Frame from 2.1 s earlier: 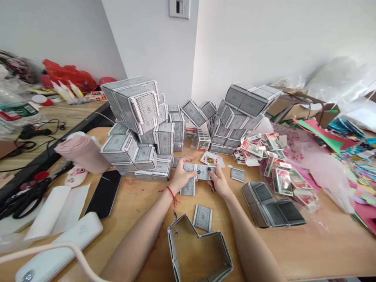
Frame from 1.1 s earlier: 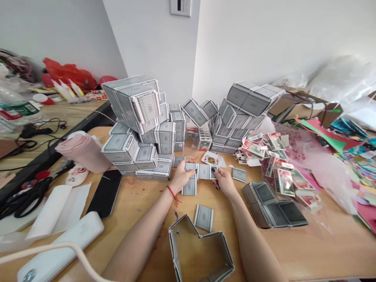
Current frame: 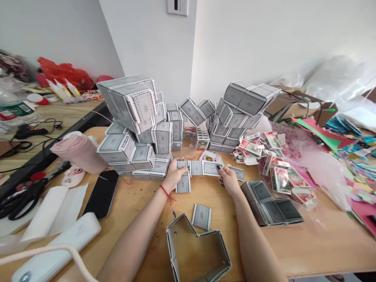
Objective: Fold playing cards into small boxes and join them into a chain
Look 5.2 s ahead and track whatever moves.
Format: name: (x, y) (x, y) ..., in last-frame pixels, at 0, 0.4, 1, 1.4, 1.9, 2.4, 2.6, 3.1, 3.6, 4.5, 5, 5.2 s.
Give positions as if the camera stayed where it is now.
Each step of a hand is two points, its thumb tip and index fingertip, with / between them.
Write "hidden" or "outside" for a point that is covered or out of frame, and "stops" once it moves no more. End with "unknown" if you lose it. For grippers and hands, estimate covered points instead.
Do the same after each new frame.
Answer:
joined panel of folded grey playing cards: (188, 172) (188, 171) (188, 171) (189, 171) (189, 173) (191, 173) (191, 173) (192, 173) (192, 174) (191, 174) (193, 173) (196, 170)
left hand: (191, 169)/(183, 161) (191, 169)/(182, 161) (190, 168)/(182, 161) (190, 169)/(183, 161) (192, 170)/(185, 162) (193, 171)/(187, 163) (191, 170)/(186, 162) (195, 172)/(188, 162) (194, 172)/(187, 163) (194, 172)/(186, 163) (195, 170)/(187, 163) (195, 171)/(191, 163)
right hand: (218, 167)/(219, 173) (218, 167)/(220, 173) (218, 168)/(220, 173) (218, 170)/(219, 174) (216, 170)/(218, 174) (210, 168)/(213, 174) (209, 168)/(212, 175) (208, 168)/(211, 176) (209, 168)/(210, 175) (207, 169)/(206, 176) (209, 168)/(209, 174) (215, 165)/(211, 168)

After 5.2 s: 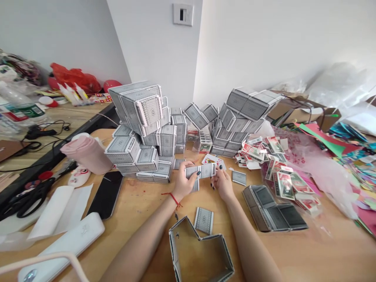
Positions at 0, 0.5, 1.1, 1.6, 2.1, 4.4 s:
joined panel of folded grey playing cards: (199, 172) (206, 168) (200, 171) (201, 172) (199, 173) (196, 170)
red face playing card: (211, 160) (211, 160) (211, 160) (211, 160) (211, 160) (218, 163)
left hand: (198, 174)/(194, 166) (201, 184)/(210, 179) (202, 175)/(201, 167) (200, 174)/(200, 167) (201, 174)/(200, 167) (190, 164)/(189, 161)
right hand: (218, 169)/(214, 171) (220, 173)/(216, 163) (214, 170)/(210, 163) (218, 167)/(206, 163) (212, 171)/(206, 166) (219, 171)/(225, 160)

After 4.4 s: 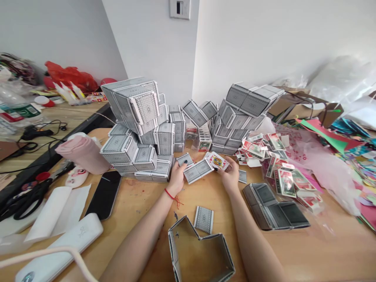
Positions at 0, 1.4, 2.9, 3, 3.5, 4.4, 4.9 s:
joined panel of folded grey playing cards: (195, 168) (193, 165) (193, 165) (193, 165) (195, 162) stops
red face playing card: (218, 161) (224, 166) (206, 185) (206, 185) (210, 177) stops
left hand: (188, 163)/(188, 160) (187, 161)/(188, 156) (187, 163)/(188, 157) (187, 163)/(188, 157) (189, 163)/(177, 153) (189, 163)/(185, 160) (185, 164)/(185, 160)
right hand: (218, 169)/(225, 158) (223, 172)/(223, 170) (208, 185)/(207, 187) (208, 183)/(207, 185) (212, 177)/(210, 175) (216, 173)/(212, 171) (211, 176)/(208, 177)

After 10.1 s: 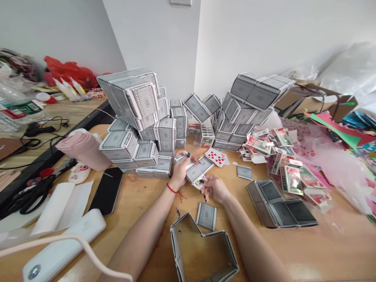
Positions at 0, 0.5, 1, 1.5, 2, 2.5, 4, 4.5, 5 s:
red face playing card: (199, 183) (199, 183) (199, 183) (199, 183) (199, 183) (196, 180) (209, 167) (203, 177) (203, 177)
left hand: (191, 157)/(187, 156) (192, 158)/(187, 157) (193, 159)/(189, 158) (192, 159)/(188, 158) (194, 163)/(188, 157) (183, 153)/(192, 155) (182, 154)/(184, 155) (177, 153)/(180, 160) (178, 154)/(180, 160)
right hand: (201, 185)/(202, 187) (201, 185)/(201, 186) (200, 185)/(201, 187) (199, 185)/(199, 184) (200, 184)/(201, 186) (198, 177)/(199, 184) (211, 169)/(213, 175) (204, 179)/(206, 183) (202, 179)/(205, 183)

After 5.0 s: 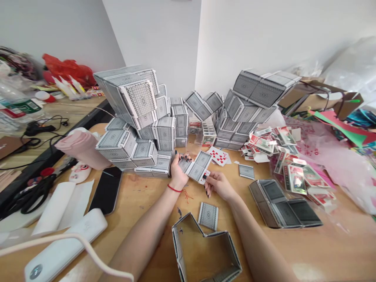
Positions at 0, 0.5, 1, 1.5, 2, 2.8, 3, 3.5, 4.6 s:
joined panel of folded grey playing cards: (197, 166) (198, 164) (209, 156) (213, 178) (212, 178) (212, 182) (212, 183) (210, 179) (208, 183)
red face playing card: (204, 176) (207, 173) (222, 156) (215, 162) (214, 163) (212, 168) (212, 168) hidden hidden
left hand: (179, 153)/(181, 160) (179, 153)/(184, 155) (202, 163)/(203, 160) (205, 168)/(209, 162) (204, 172)/(207, 161) (204, 173)/(208, 168) (204, 172)/(208, 169) (201, 164)/(206, 165) (207, 172)/(206, 174)
right hand: (204, 178)/(206, 183) (207, 173)/(209, 178) (225, 162)/(222, 162) (220, 164)/(217, 163) (217, 169)/(216, 164) (214, 170)/(214, 170) (215, 170)/(214, 169) (217, 173)/(214, 172) (212, 176)/(209, 175)

